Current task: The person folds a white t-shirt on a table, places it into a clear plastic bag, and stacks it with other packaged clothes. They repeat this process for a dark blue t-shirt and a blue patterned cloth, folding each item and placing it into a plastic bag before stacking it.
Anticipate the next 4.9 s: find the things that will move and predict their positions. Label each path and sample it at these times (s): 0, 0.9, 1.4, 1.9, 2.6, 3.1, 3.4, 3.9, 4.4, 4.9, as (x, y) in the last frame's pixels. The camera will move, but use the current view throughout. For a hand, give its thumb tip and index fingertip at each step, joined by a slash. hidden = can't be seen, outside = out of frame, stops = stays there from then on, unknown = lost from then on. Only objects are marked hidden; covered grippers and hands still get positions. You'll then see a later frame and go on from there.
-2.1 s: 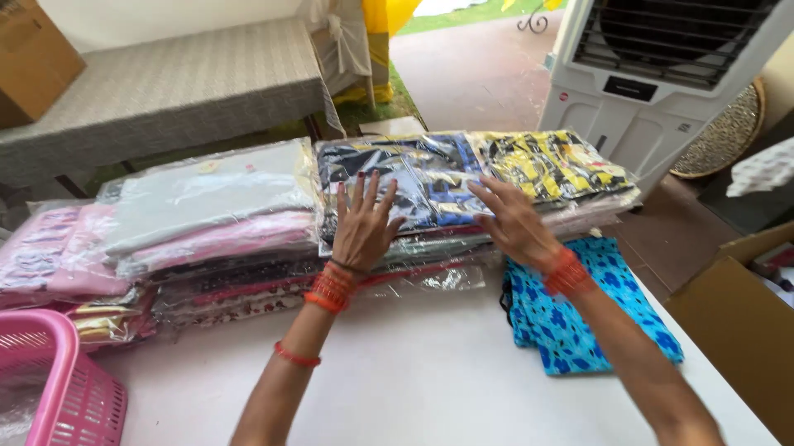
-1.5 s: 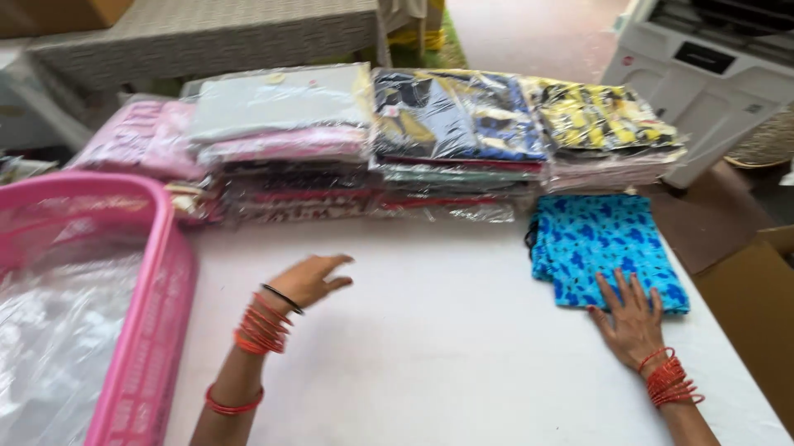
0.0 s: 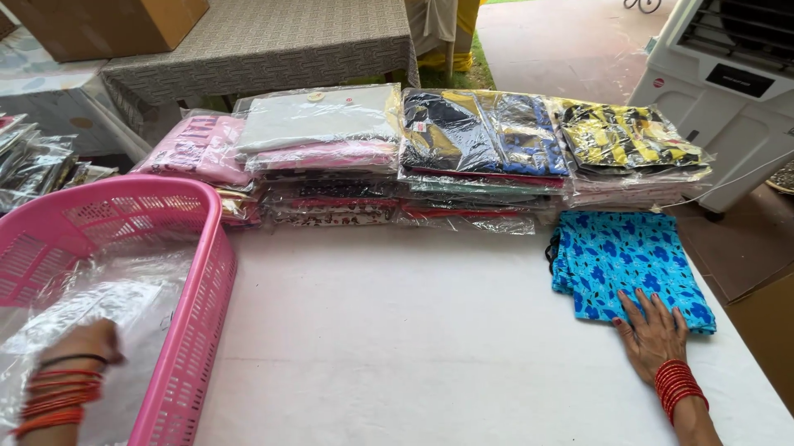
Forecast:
clear plastic bag: (93, 310) (419, 310) (413, 340) (410, 342) (410, 342) (410, 342) (410, 342) (406, 338) (418, 308) (396, 296)
clear plastic bag: (87, 316) (382, 290) (391, 337) (393, 322) (379, 335) (363, 316) (113, 250) (99, 344) (172, 312) (172, 312)
left hand: (99, 339)/(95, 333) (436, 384)/(444, 381) (318, 317)/(296, 287) (297, 317)/(288, 305) (317, 296)/(315, 279) (364, 282)/(364, 282) (144, 268)/(139, 267) (165, 345)/(158, 339) (174, 292)/(163, 249) (292, 250)/(294, 231)
right hand: (615, 322)/(619, 291) (610, 318)/(616, 287) (451, 363)/(450, 310) (482, 306)/(475, 292) (438, 314)/(424, 301) (398, 371)/(382, 345) (466, 302)/(471, 270) (485, 294)/(499, 264) (504, 279)/(501, 278) (464, 357)/(462, 354)

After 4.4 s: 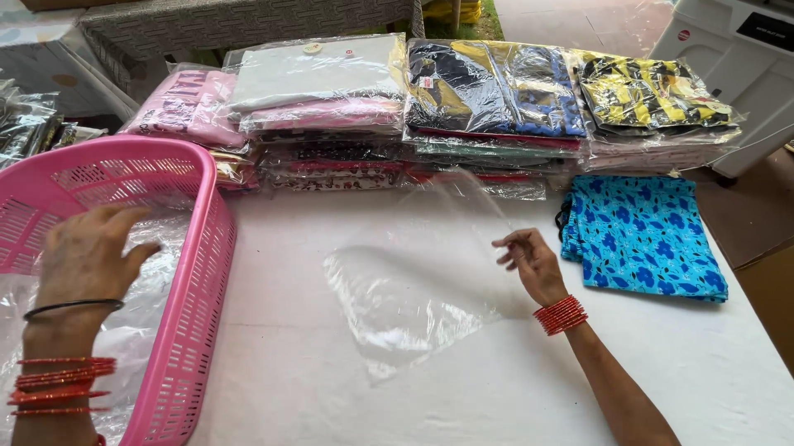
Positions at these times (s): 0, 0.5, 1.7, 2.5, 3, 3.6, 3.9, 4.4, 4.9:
blue floral patterned cloth: (640, 237) (640, 237) (645, 231) (640, 331) (617, 315) (661, 325) (654, 331) (599, 345) (568, 342)
clear plastic bag: (419, 279) (396, 266) (419, 291) (419, 291) (419, 291) (419, 291) (418, 294) (405, 282) (392, 272)
left hand: (164, 261)/(148, 215) (284, 217)/(286, 196) (595, 227)/(567, 214) (580, 342)/(546, 313) (610, 347)/(603, 317) (569, 372)/(573, 348) (440, 358)/(435, 328) (406, 322)/(418, 305) (385, 323)/(390, 317)
right hand: (508, 248)/(505, 246) (465, 326)/(464, 323) (693, 253)/(730, 245) (697, 343)/(708, 312) (631, 349)/(631, 320) (659, 379)/(679, 338) (674, 373)/(689, 339) (637, 387)/(639, 347) (610, 388)/(605, 346)

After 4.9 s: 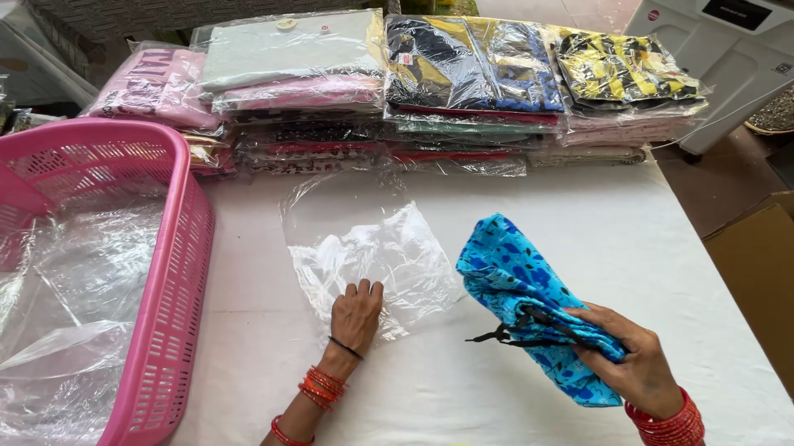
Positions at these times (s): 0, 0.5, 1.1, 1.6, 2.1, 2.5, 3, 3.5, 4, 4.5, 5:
blue floral patterned cloth: (540, 307) (486, 356) (496, 315) (485, 285) (436, 284) (390, 258) (387, 259) (387, 266) (386, 270) (399, 280) (391, 291)
clear plastic bag: (370, 254) (390, 253) (394, 222) (392, 248) (390, 244) (382, 239) (381, 245) (386, 243) (391, 262) (394, 270) (395, 292)
left hand: (364, 304)/(369, 298) (413, 297)/(406, 287) (408, 263)/(410, 251) (419, 263)/(415, 246) (422, 269)/(424, 250) (428, 277)/(432, 249) (429, 293)/(442, 255) (435, 282)/(437, 243) (443, 318)/(437, 283) (406, 329)/(421, 291) (425, 349)/(442, 311)
right hand: (580, 350)/(574, 310) (546, 379)/(522, 342) (532, 317)/(511, 306) (526, 304)/(490, 296) (478, 288)/(455, 285) (436, 262)/(418, 267) (445, 271)/(425, 274) (450, 306)/(444, 296) (424, 310)/(411, 304) (418, 340)/(410, 317) (410, 337)/(407, 340)

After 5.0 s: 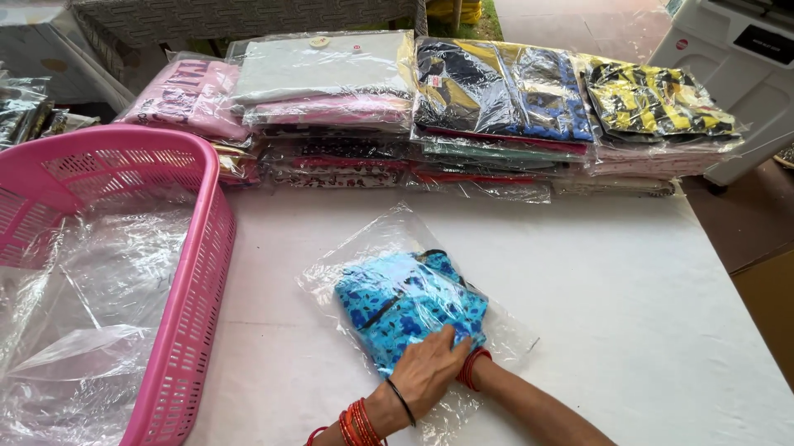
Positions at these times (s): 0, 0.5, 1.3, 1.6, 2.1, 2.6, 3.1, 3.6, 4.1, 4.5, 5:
blue floral patterned cloth: (407, 305) (390, 301) (382, 297) (376, 291) (396, 283) (400, 287) (394, 281) (396, 293) (399, 286) (399, 286) (399, 294)
left hand: (443, 371)/(463, 333) (451, 329)/(455, 314) (460, 326)/(462, 313) (461, 329)/(463, 317) (422, 379)/(434, 351) (421, 276)/(410, 242) (415, 337)/(396, 278) (397, 263)/(390, 231) (348, 320)/(353, 283) (395, 399)/(404, 375) (362, 403)/(378, 394)
right hand: (424, 353)/(420, 356) (429, 355)/(422, 347) (437, 320)/(430, 315) (429, 312)/(410, 300) (437, 292)/(431, 279) (473, 302)/(454, 285) (435, 276)/(426, 243) (410, 254)/(403, 221) (464, 261)/(460, 230) (502, 317)/(480, 292) (497, 334)/(478, 324)

